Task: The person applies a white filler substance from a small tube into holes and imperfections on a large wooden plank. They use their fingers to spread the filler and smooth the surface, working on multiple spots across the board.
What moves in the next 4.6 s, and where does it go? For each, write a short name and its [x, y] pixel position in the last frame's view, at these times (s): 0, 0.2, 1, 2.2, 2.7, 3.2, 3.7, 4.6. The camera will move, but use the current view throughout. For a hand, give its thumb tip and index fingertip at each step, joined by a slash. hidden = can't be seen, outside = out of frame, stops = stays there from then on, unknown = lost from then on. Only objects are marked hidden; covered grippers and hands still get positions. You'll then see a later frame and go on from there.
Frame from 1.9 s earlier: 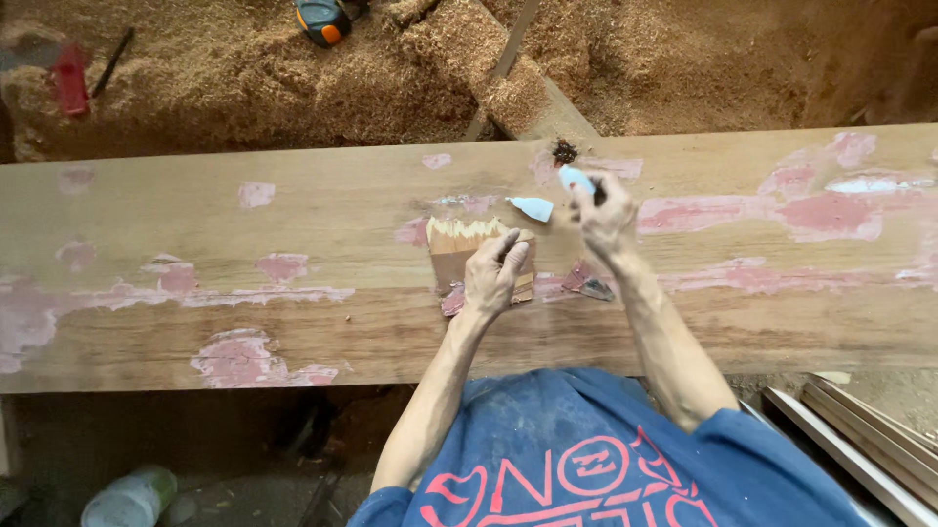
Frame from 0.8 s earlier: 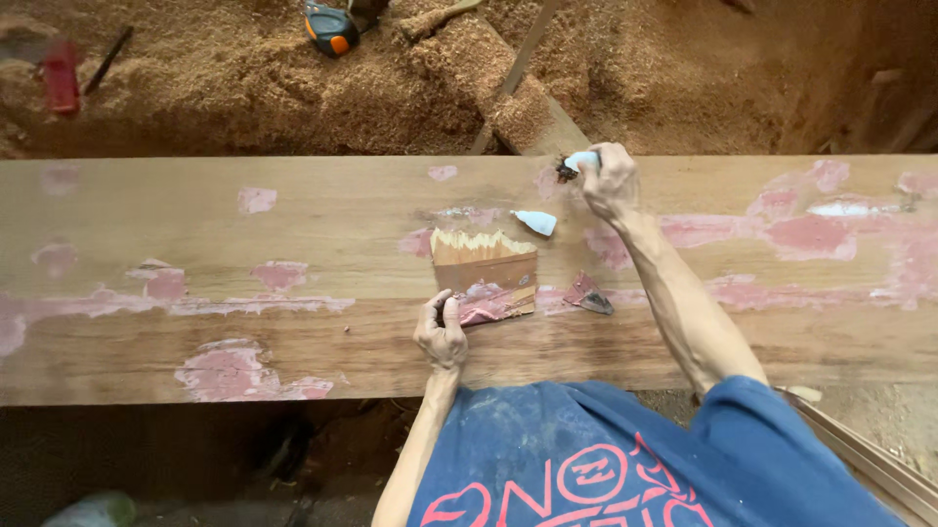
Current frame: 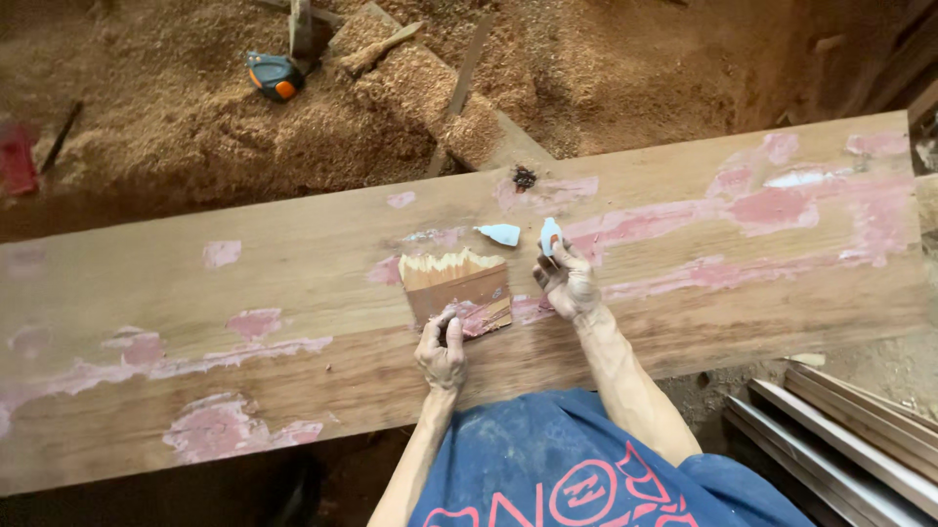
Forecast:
small white glue bottle: [551, 237] [542, 241] [470, 205] [444, 260] [396, 225] [363, 231] [524, 141] [526, 169]
left hand: [453, 319]/[452, 311] [463, 320]/[461, 313] [463, 328]/[462, 319] [376, 294]/[379, 306] [381, 290]/[380, 302] [381, 287]/[382, 298] [389, 297]/[389, 307] [389, 298]/[388, 308]
right hand: [558, 245]/[555, 237] [546, 250]/[543, 244] [472, 213]/[477, 209] [454, 271]/[457, 263] [406, 235]/[410, 229] [383, 241]/[380, 239] [530, 137]/[531, 135] [539, 169]/[537, 165]

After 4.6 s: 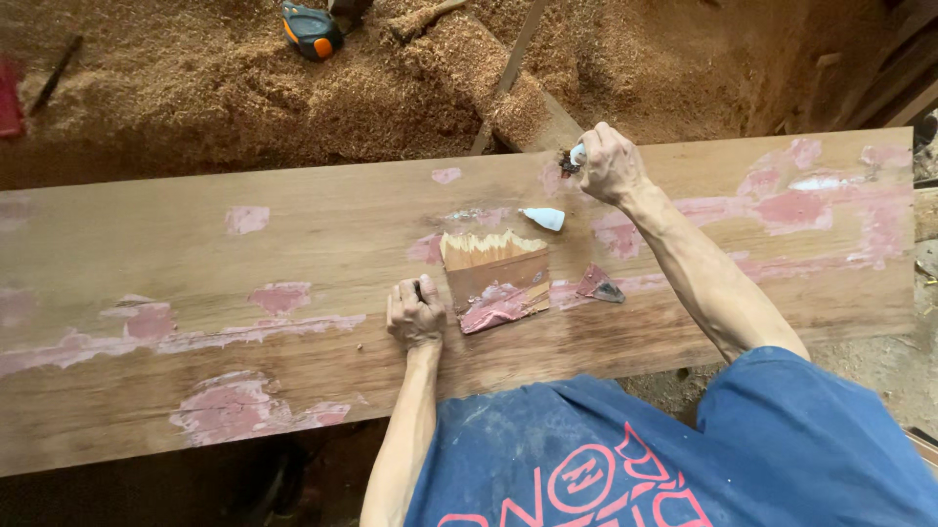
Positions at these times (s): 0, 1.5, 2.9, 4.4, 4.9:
small white glue bottle: [577, 154] outside stops
small white glue bottle: [545, 218] [553, 129] [492, 307] [500, 308] [492, 305]
left hand: [423, 276]/[419, 286] [424, 265]/[419, 274] [498, 314]/[499, 299] [508, 316]/[502, 299] [501, 313]/[493, 297]
right hand: [587, 155]/[586, 150] [582, 128]/[571, 118] [507, 308]/[506, 305] [554, 285]/[557, 274] [549, 184]/[583, 151]

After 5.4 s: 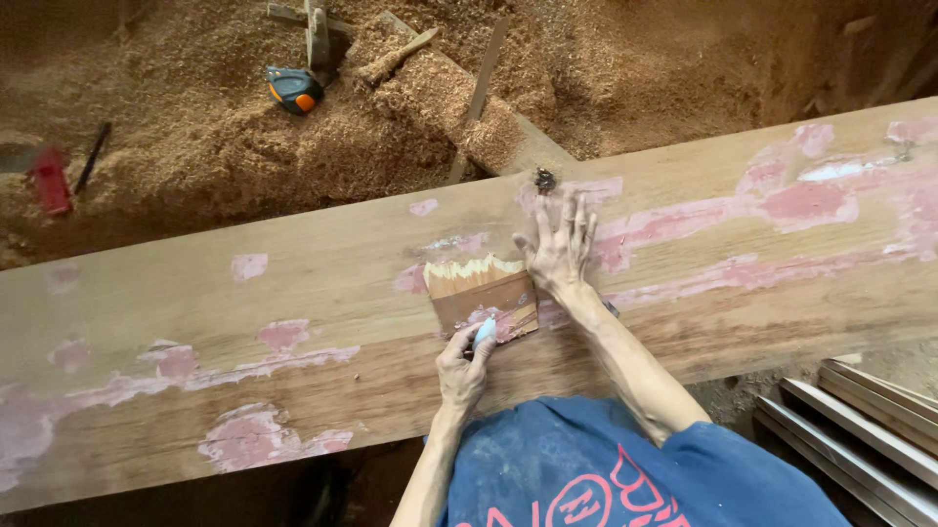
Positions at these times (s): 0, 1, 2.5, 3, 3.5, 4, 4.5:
small white glue bottle: [485, 332] [462, 334] [283, 306] [174, 327] stops
left hand: [489, 338]/[485, 324] [475, 319]/[472, 304] [284, 503]/[284, 501] [137, 508]/[142, 505] outside outside outside
right hand: [512, 237]/[540, 193] [496, 297]/[492, 283] [301, 293]/[302, 281] [225, 356]/[228, 343] outside outside outside

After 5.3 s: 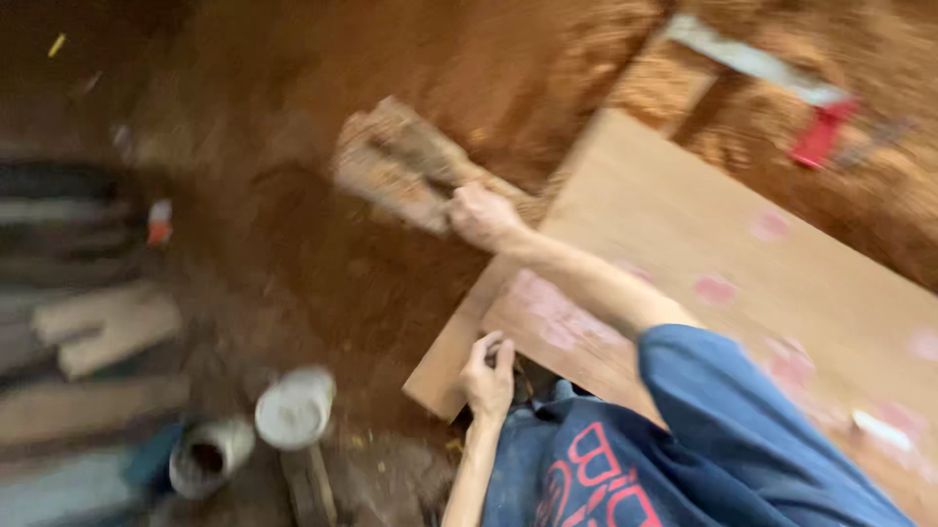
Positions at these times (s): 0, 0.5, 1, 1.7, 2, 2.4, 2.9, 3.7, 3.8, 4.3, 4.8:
left hand: [508, 342]/[499, 334] [557, 337]/[554, 324] [844, 522]/[847, 504] outside outside outside outside outside stops
right hand: [465, 214]/[467, 214] [612, 311]/[605, 304] outside outside outside outside outside outside outside outside outside

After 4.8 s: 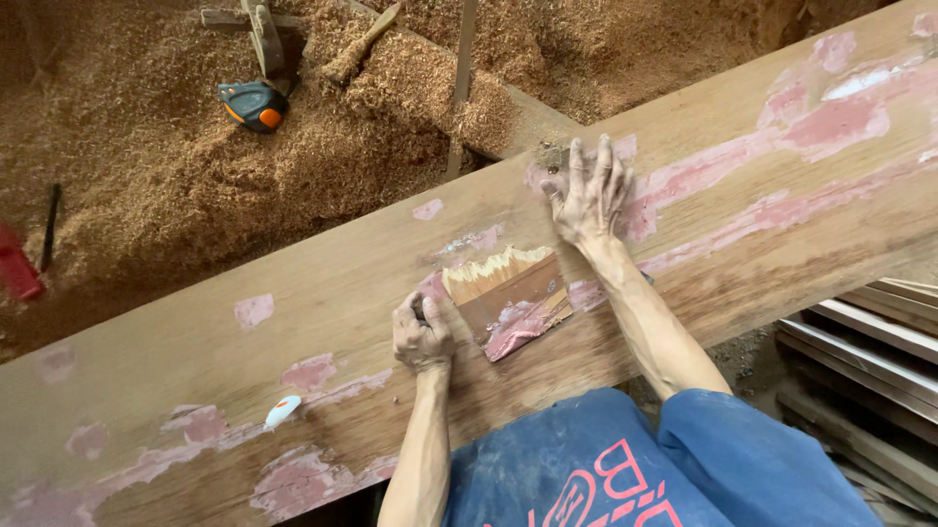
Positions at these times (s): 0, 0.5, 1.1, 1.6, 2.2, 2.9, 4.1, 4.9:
left hand: [429, 297]/[418, 292] [431, 298]/[425, 293] [434, 299]/[431, 295] [434, 299]/[431, 295] [438, 297]/[434, 293] [432, 296]/[428, 292] [455, 299]/[451, 308] [454, 297]/[451, 306]
right hand: [543, 186]/[574, 139] [533, 197]/[558, 149] [536, 197]/[560, 151] [537, 190]/[567, 144] [533, 186]/[559, 141] [573, 198]/[576, 195] [542, 192]/[566, 149] [572, 177]/[589, 148]

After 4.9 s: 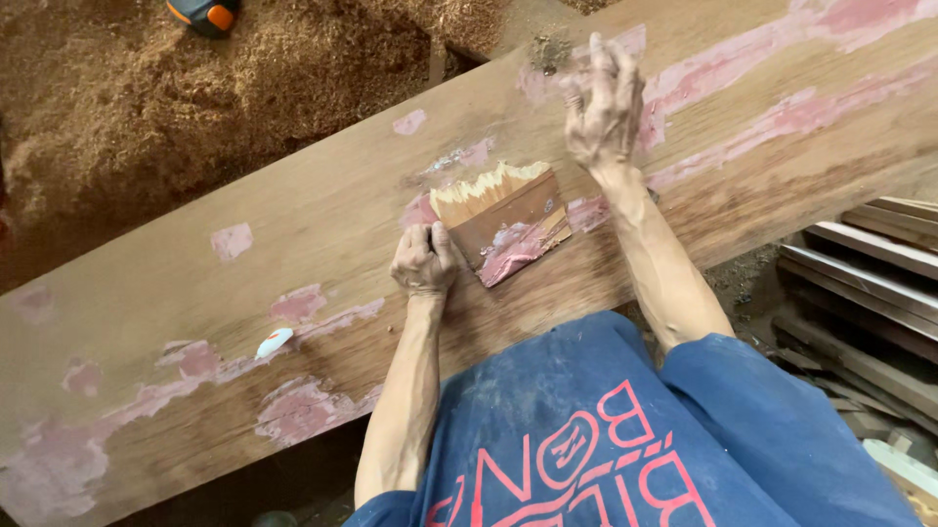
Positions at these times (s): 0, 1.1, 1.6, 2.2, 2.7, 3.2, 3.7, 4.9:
right hand: [571, 84]/[592, 46] [530, 95]/[555, 42] [547, 92]/[583, 32] [551, 82]/[595, 36] [538, 93]/[569, 32] [540, 84]/[572, 27] [526, 94]/[555, 31] [553, 91]/[590, 31]

